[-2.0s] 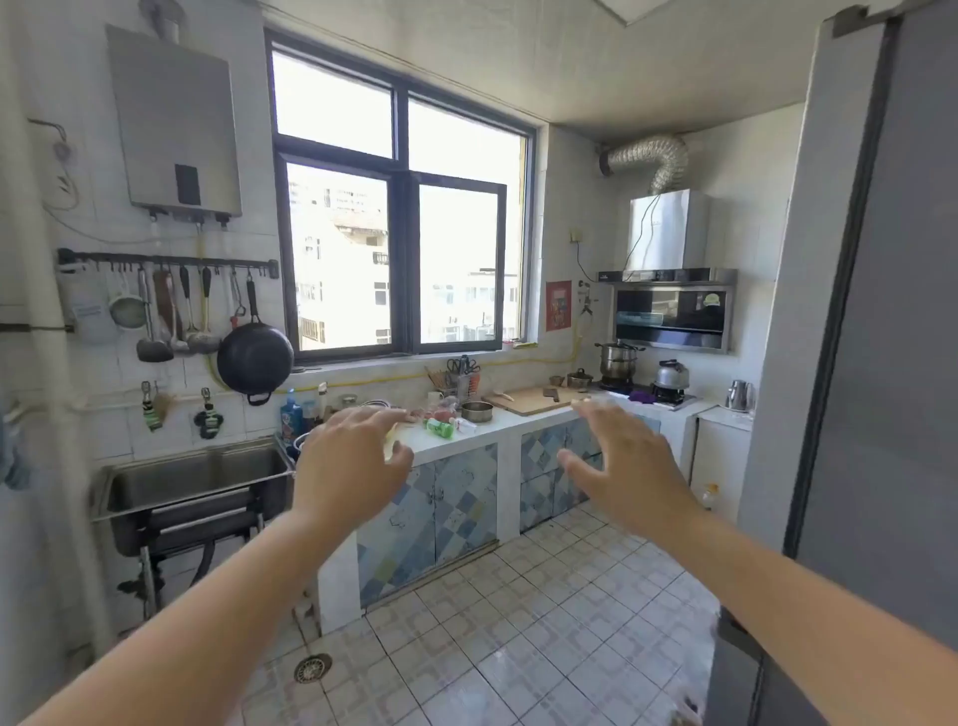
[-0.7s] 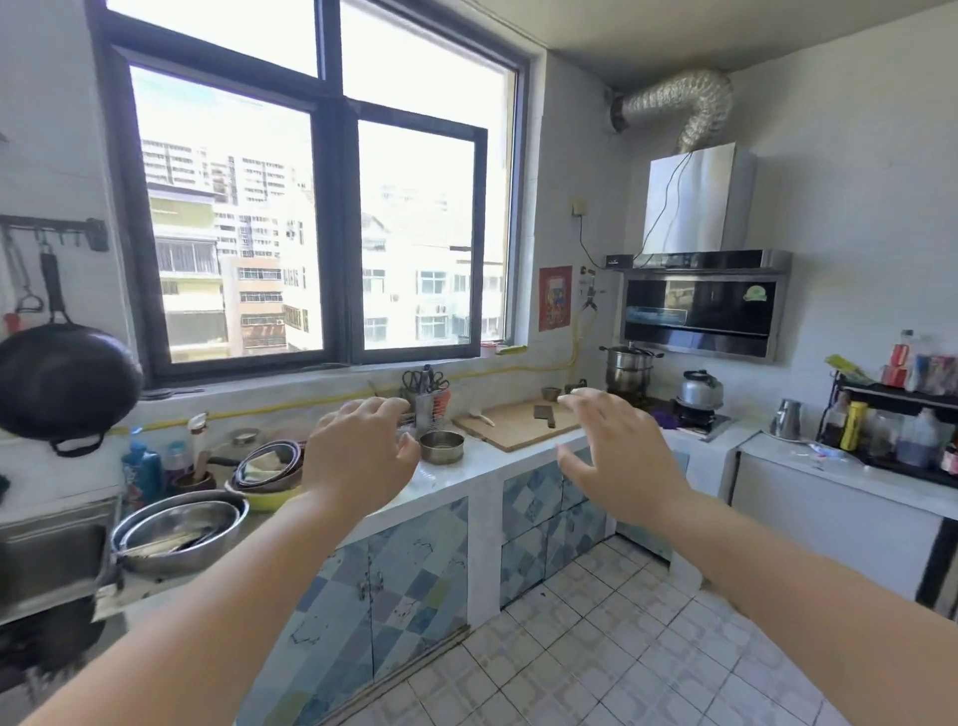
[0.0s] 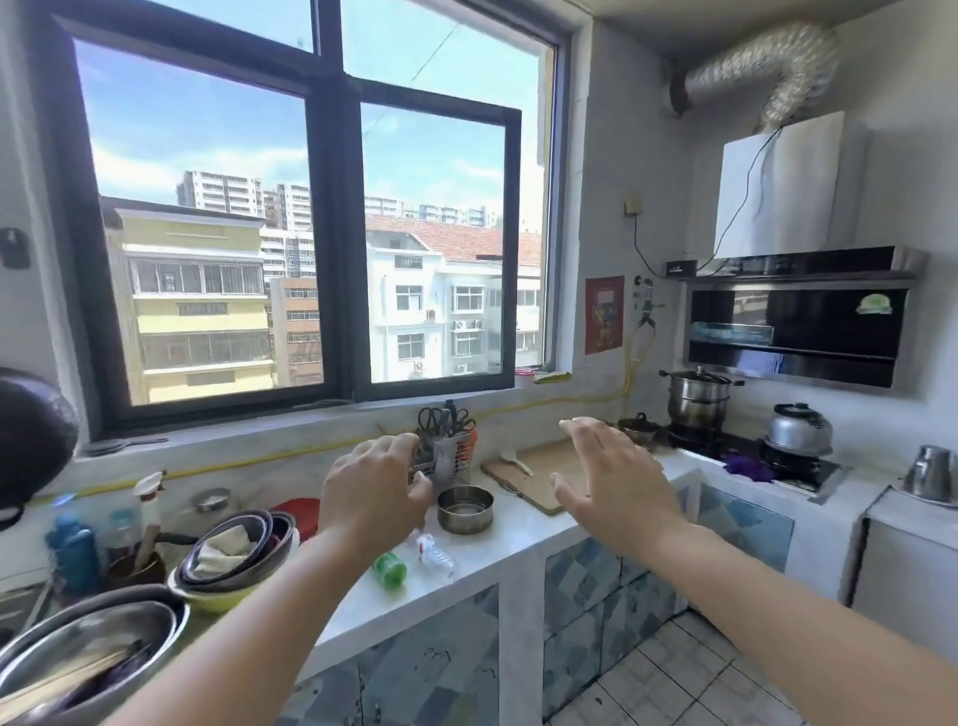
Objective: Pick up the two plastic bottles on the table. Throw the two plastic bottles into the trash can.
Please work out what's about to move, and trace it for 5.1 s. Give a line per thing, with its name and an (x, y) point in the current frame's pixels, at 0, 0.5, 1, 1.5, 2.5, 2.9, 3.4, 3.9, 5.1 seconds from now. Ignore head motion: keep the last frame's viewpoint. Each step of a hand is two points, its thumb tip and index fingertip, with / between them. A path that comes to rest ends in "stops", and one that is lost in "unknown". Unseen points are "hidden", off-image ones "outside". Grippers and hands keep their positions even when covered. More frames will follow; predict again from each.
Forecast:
green plastic tea bottle: (386, 566) (386, 566) (386, 566) (386, 566) (372, 548) (354, 538) (221, 583) outside hidden
clear water bottle with red and white label: (436, 555) (436, 555) (436, 555) (436, 555) (427, 541) (416, 516) (296, 526) outside hidden
left hand: (422, 469)/(416, 435) (408, 412)/(404, 392) (398, 412)/(387, 401) (394, 480)/(383, 481) (388, 539)/(365, 547) (375, 531)/(347, 539) (261, 576)/(215, 595) outside unknown
right hand: (553, 468)/(561, 418) (477, 410)/(482, 382) (449, 410)/(446, 391) (438, 472)/(437, 459) (425, 540)/(434, 530) (418, 520)/(423, 505) (306, 541)/(303, 516) outside unknown

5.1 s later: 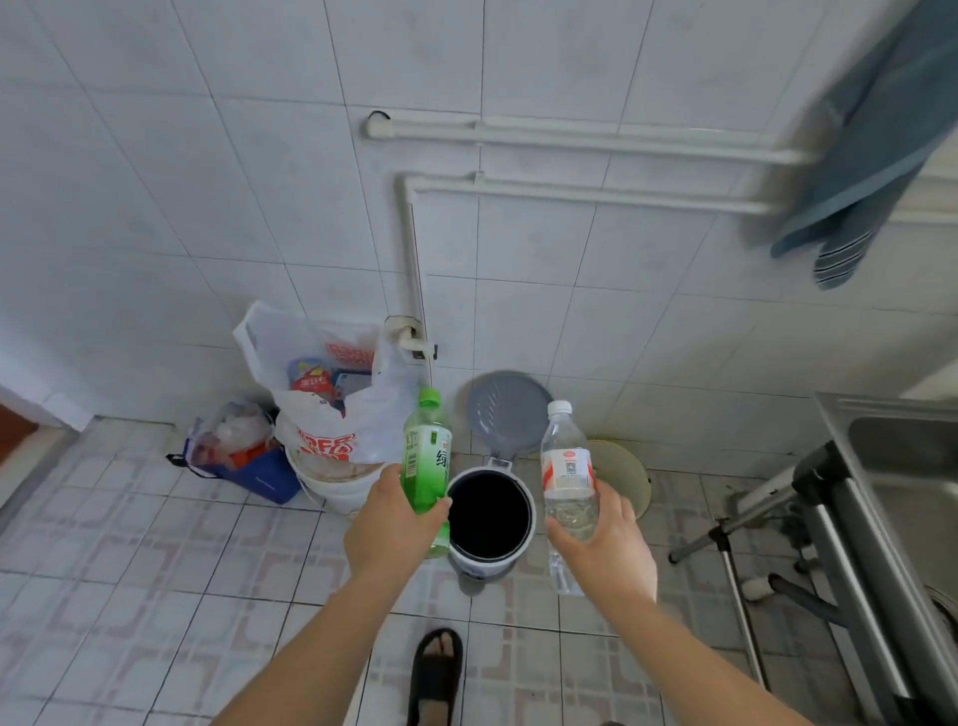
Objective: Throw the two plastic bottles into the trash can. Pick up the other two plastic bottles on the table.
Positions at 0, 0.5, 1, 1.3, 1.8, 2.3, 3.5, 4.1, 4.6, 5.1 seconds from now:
green plastic tea bottle: (428, 467) (426, 426) (460, 480) (471, 503) (476, 501) (481, 476) hidden hidden hidden hidden
clear water bottle with red and white label: (567, 488) (517, 445) (515, 497) (505, 506) (494, 497) (495, 472) hidden hidden hidden hidden
left hand: (449, 492)/(409, 473) (437, 445)/(412, 432) (468, 492)/(449, 483) (480, 511)/(463, 507) (486, 511)/(474, 509) (474, 457)/(469, 447) (557, 125)/(564, 68) outside unknown
right hand: (549, 515)/(589, 480) (505, 466)/(538, 444) (507, 511)/(532, 501) (497, 516)/(516, 511) (491, 511)/(507, 501) (504, 460)/(514, 447) (663, 146)/(703, 96) unknown

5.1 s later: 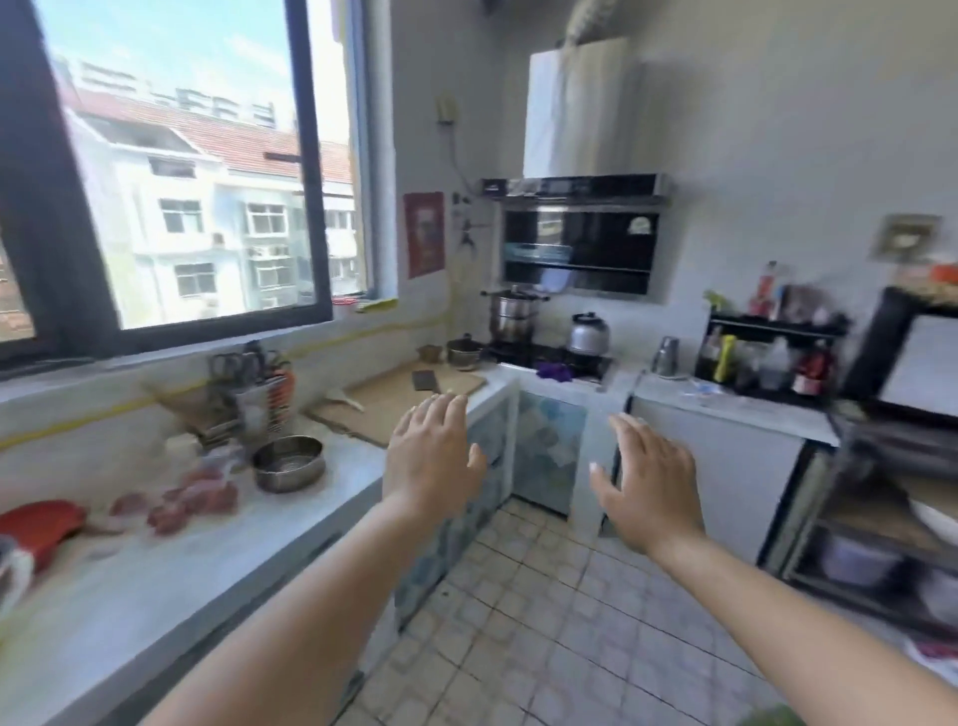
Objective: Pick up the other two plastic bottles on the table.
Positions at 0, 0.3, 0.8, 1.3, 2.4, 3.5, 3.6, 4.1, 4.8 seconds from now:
clear ribbed water bottle with red and white label: hidden hidden (708, 399) (708, 399) (708, 399) (719, 399) (716, 402) (686, 389) (583, 353)
clear bottle with blue lemon label: hidden (712, 389) (712, 389) (712, 389) (712, 389) (717, 385) (715, 388) (698, 370) (606, 336)
left hand: (479, 438)/(463, 390) (624, 408)/(616, 370) (646, 363)/(645, 336) (671, 343)/(668, 324) (707, 324)/(705, 313) (724, 387)/(715, 381) (722, 391)/(716, 386) (693, 378)/(685, 373) (604, 343)/(591, 346)
right hand: (594, 459)/(611, 412) (705, 431)/(726, 398) (712, 383)/(735, 360) (729, 353)/(747, 335) (742, 333)/(751, 323) (722, 382)/(728, 378) (721, 385)/(726, 381) (707, 368)/(706, 362) (620, 334)/(618, 329)

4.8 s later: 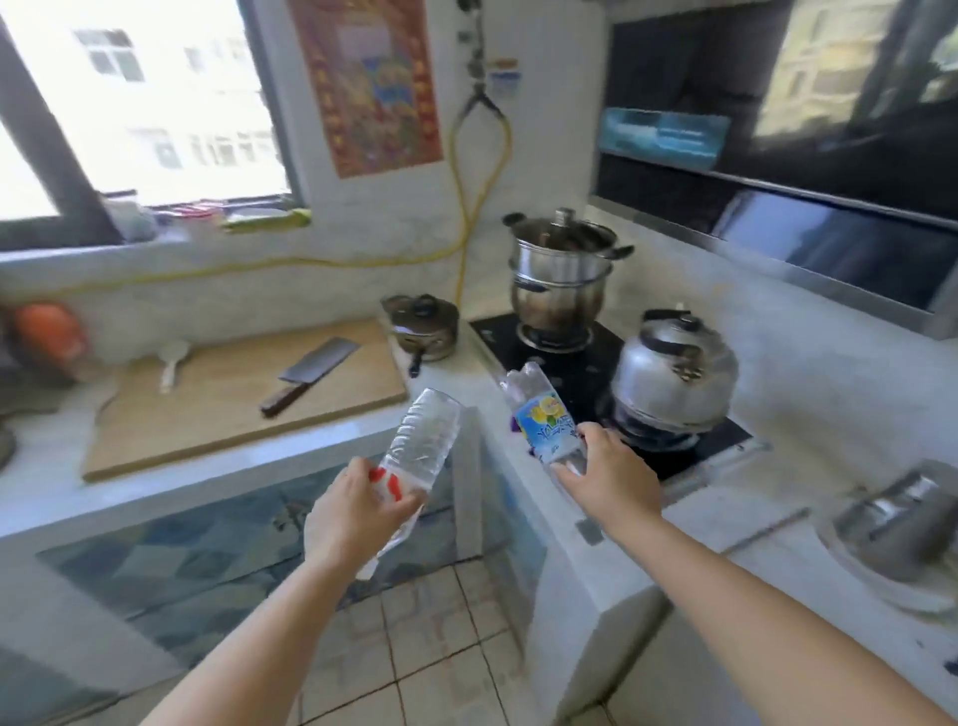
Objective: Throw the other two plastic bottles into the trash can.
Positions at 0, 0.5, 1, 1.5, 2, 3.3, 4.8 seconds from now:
clear ribbed water bottle with red and white label: (407, 470) outside outside hidden hidden hidden hidden
clear bottle with blue lemon label: (549, 431) (4, 479) outside outside hidden hidden hidden
left hand: (425, 484)/(384, 475) outside unknown
right hand: (555, 458)/(579, 432) outside/(31, 467) outside outside unknown

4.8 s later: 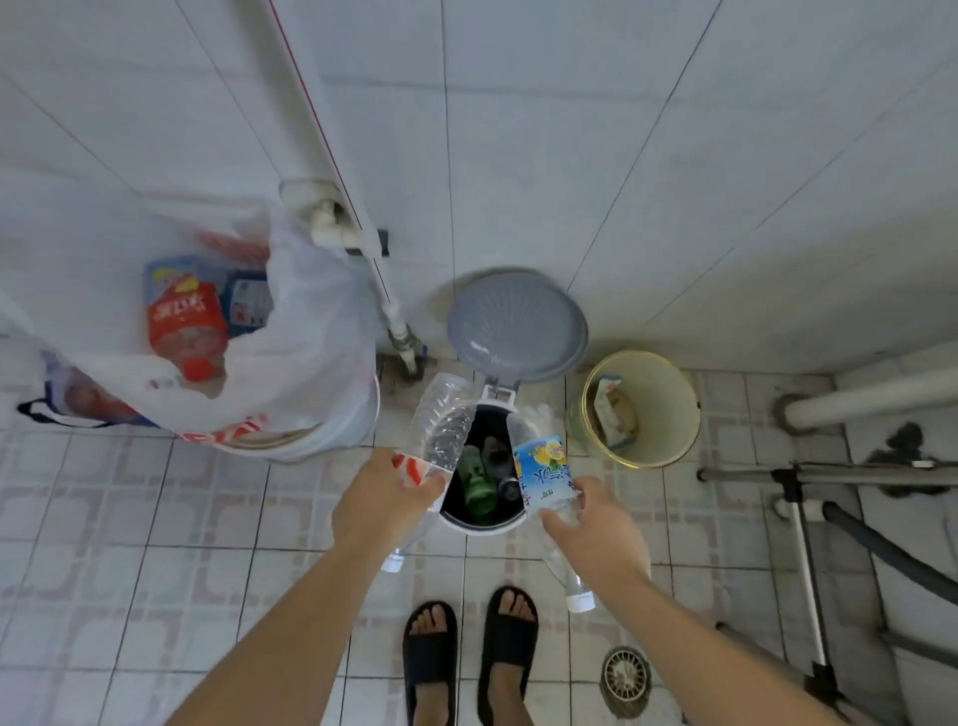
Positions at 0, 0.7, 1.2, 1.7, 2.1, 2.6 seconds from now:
clear ribbed water bottle with red and white label: (428, 461) (458, 471) (467, 462) stops
clear bottle with blue lemon label: (546, 482) (496, 453) stops
gray trash can lid: (518, 326) (518, 326) (518, 326) (518, 326) (509, 329) (503, 342)
left hand: (447, 468)/(404, 468) (459, 461)/(442, 477) (446, 448)/(433, 437) (445, 389)/(424, 362) (442, 374)/(423, 341) (449, 373)/(432, 335)
right hand: (543, 504)/(570, 479) (499, 463)/(515, 452) (526, 432)/(540, 411) (528, 337)/(547, 298) (528, 303)/(548, 263) (531, 353)/(550, 302)

